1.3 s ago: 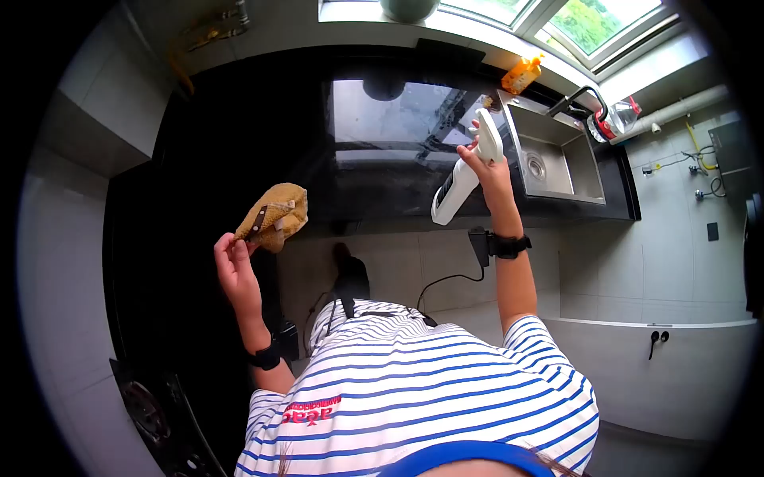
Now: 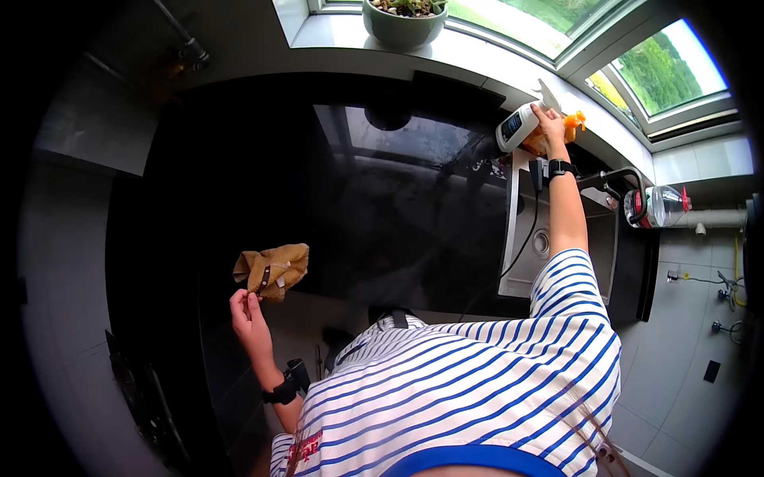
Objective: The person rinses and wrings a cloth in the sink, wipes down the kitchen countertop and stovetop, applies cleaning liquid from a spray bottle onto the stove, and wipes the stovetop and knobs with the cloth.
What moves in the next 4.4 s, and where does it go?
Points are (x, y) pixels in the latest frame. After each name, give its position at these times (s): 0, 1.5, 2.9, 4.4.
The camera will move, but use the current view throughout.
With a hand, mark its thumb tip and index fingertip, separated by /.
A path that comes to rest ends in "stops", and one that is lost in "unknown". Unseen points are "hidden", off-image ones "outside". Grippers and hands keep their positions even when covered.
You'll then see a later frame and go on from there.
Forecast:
tan cleaning cloth: (272, 270) (180, 423) outside outside
white spray bottle: (521, 124) hidden hidden (462, 217)
left hand: (249, 295)/(247, 289) (184, 441)/(182, 441) outside outside
right hand: (530, 102)/(545, 109) (183, 416)/(171, 413) outside outside

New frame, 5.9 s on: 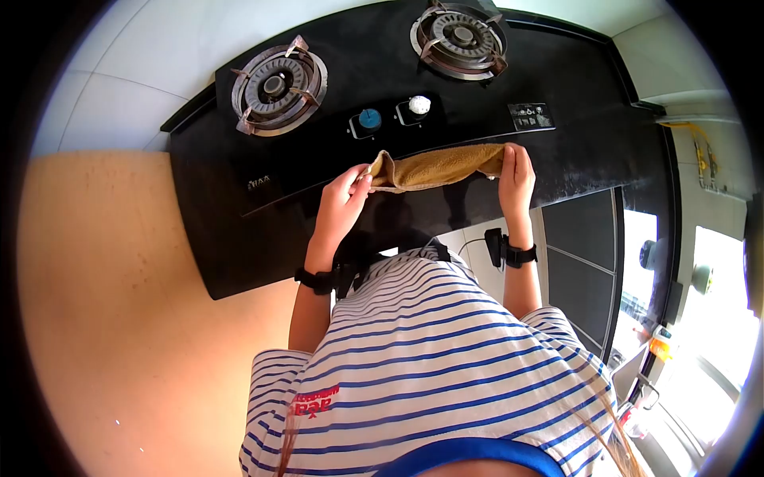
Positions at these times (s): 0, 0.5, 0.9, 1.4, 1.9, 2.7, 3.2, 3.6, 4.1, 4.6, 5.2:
tan cleaning cloth: (437, 166) (432, 138) (429, 139) (433, 129) (427, 138) (430, 138) (430, 140) (425, 125) (427, 129) (428, 124) (437, 131)
left hand: (370, 176)/(369, 168) (414, 123)/(402, 107) (418, 123)/(415, 105) (413, 115)/(409, 102) (414, 124)/(419, 109) (415, 118)/(418, 104) (418, 127)/(424, 112) (408, 109)/(415, 95) (410, 118)/(419, 103) (409, 111)/(413, 97) (418, 131)/(422, 117)
right hand: (507, 147)/(503, 144) (426, 98)/(432, 88) (429, 118)/(426, 105) (438, 94)/(437, 90) (431, 116)/(425, 106) (426, 104)/(424, 98) (437, 113)/(433, 107) (423, 96)/(419, 88) (435, 114)/(432, 101) (432, 97)/(428, 89) (443, 106)/(441, 103)

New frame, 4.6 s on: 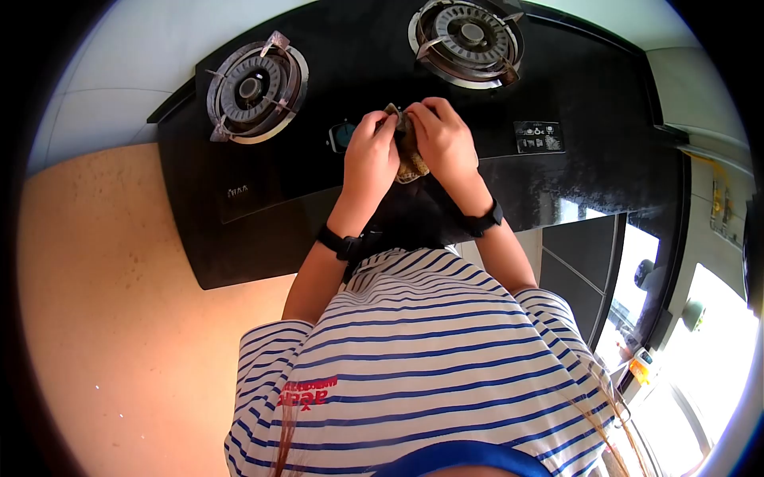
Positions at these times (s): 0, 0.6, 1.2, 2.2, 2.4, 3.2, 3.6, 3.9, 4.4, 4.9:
tan cleaning cloth: (408, 150) (419, 159) (410, 154) (410, 154) (411, 155) (409, 163) (406, 156) (407, 165) (405, 160) (410, 168)
left hand: (388, 132)/(394, 116) (398, 156)/(403, 140) (401, 139)/(400, 117) (398, 139)/(402, 121) (397, 135)/(401, 119) (382, 147)/(386, 136) (394, 138)/(401, 123) (394, 149)/(401, 136) (386, 134)/(385, 117) (394, 167)/(395, 142)
right hand: (416, 117)/(412, 108) (428, 130)/(427, 126) (413, 129)/(408, 114) (413, 121)/(415, 118) (413, 109)/(413, 104) (427, 131)/(424, 126) (412, 131)/(410, 120) (417, 146)/(414, 132) (410, 124)/(412, 109) (415, 154)/(403, 135)

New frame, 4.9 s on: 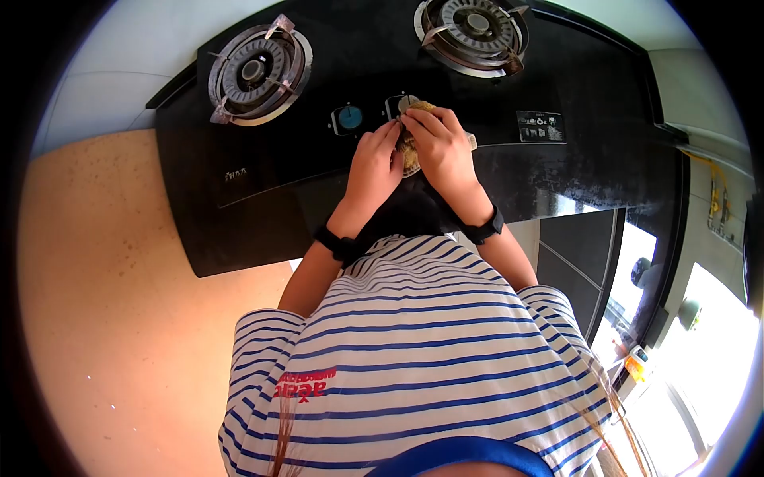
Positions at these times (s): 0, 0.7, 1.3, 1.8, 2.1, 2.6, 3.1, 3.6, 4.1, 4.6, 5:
tan cleaning cloth: (412, 150) (410, 126) (413, 152) (396, 132) (396, 147) (396, 165) (397, 168) (397, 137) (384, 198) (366, 252) (369, 369)
left hand: (395, 150)/(398, 124) (399, 158)/(385, 118) (392, 174)/(389, 152) (383, 159)/(373, 140) (378, 174)/(370, 157) (378, 191)/(372, 175) (378, 195)/(372, 176) (375, 171)/(383, 137) (358, 230)/(372, 205) (370, 273)/(353, 246) (375, 369)/(370, 367)
right hand: (418, 135)/(406, 116) (427, 102)/(417, 80) (420, 152)/(412, 133) (399, 98)/(406, 88) (407, 124)/(413, 112) (409, 158)/(417, 149) (410, 157)/(418, 146) (406, 116)/(409, 107) (394, 197)/(395, 190) (373, 253)/(371, 245) (363, 378)/(358, 372)

